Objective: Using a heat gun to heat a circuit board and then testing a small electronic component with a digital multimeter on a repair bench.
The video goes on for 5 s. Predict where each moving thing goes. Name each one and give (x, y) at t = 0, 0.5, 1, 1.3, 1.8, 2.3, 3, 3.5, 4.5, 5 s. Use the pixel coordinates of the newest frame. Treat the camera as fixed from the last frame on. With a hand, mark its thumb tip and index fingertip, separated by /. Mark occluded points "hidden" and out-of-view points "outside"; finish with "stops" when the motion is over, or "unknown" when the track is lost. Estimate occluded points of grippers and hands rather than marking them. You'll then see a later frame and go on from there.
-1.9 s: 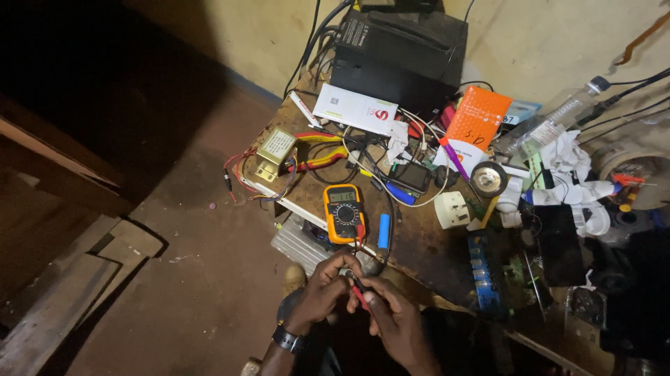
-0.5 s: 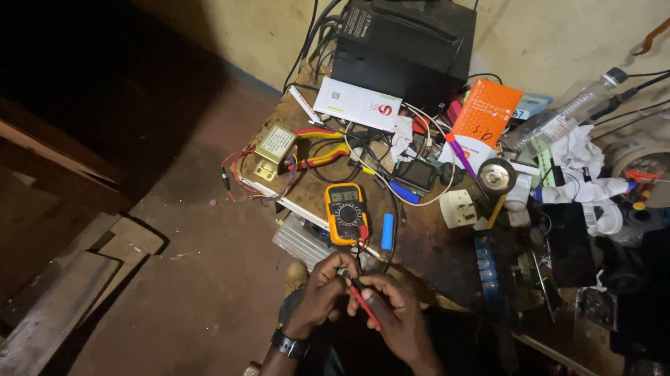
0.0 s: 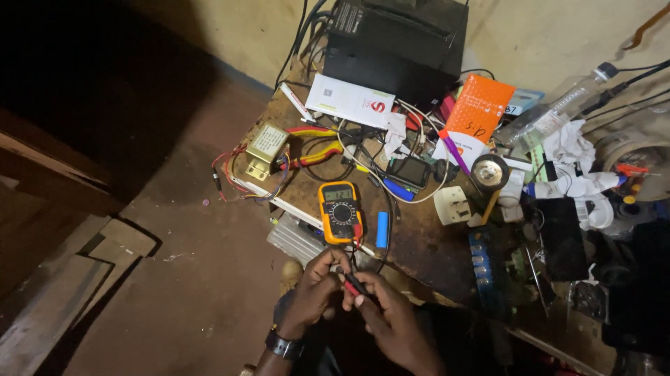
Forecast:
small silver metal component: (341, 276) (331, 264) (339, 272) (344, 277) (347, 279) (348, 280) (354, 277) (356, 275) (354, 270) (352, 268)
red and black multimeter probes: (354, 286) (380, 285) (374, 283) (372, 286) (377, 288) (377, 288) (382, 284) (386, 282) (377, 271) (366, 275)
left hand: (346, 276)/(348, 273) (326, 260)/(339, 252) (346, 289)/(340, 263) (354, 290)/(347, 267) (359, 292)/(350, 269) (360, 297)/(352, 268) (340, 270)/(353, 265) (344, 274)/(354, 265) (352, 270)/(359, 256) (351, 268)/(358, 256)
right hand: (358, 295)/(346, 284) (368, 287)/(362, 288) (357, 288)/(353, 285) (355, 291)/(353, 281) (355, 291)/(352, 284) (358, 291)/(356, 281) (363, 287)/(359, 278) (367, 283)/(360, 277) (364, 279)/(361, 274) (366, 285)/(359, 281)

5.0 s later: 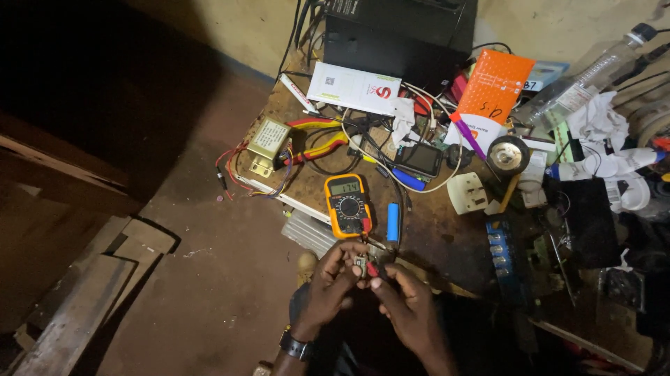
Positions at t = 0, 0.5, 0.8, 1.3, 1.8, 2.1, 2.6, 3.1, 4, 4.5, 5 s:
red and black multimeter probes: (376, 270) (373, 276) (380, 271) (381, 272) (380, 277) (380, 277) (371, 279) (371, 280) (369, 281) stops
left hand: (360, 264)/(367, 251) (354, 265)/(366, 253) (357, 263)/(368, 249) (361, 271)/(370, 254) (357, 266)/(374, 257) (358, 263)/(375, 255) (360, 262)/(373, 261) (357, 268)/(366, 258) (360, 266)/(368, 270) (360, 268)/(372, 273) (358, 269)/(370, 268)

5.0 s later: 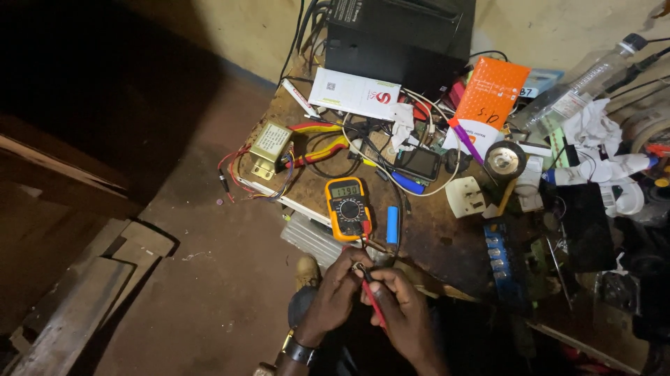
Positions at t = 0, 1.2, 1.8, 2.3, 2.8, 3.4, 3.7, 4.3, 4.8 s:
right hand: (375, 286)/(367, 278) (375, 282)/(367, 277) (375, 282)/(366, 276) (375, 281)/(367, 275) (375, 284)/(367, 275) (383, 289)/(377, 278) (383, 285)/(375, 272) (373, 294)/(373, 278) (372, 293)/(372, 292)

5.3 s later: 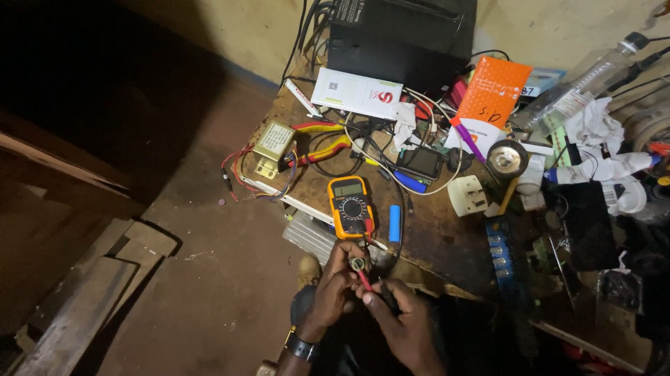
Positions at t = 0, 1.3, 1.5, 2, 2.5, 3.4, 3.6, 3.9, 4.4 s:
left hand: (354, 279)/(362, 259) (354, 268)/(362, 261) (359, 275)/(362, 260) (360, 275)/(363, 263) (362, 279)/(364, 262) (363, 272)/(375, 259) (363, 274)/(375, 261) (369, 278)/(375, 266) (367, 273)/(372, 266)
right hand: (368, 296)/(364, 293) (370, 294)/(363, 291) (373, 293)/(363, 296) (374, 292)/(364, 294) (379, 292)/(366, 290) (383, 291)/(374, 286) (383, 291)/(374, 287) (380, 292)/(373, 284) (379, 291)/(371, 282)

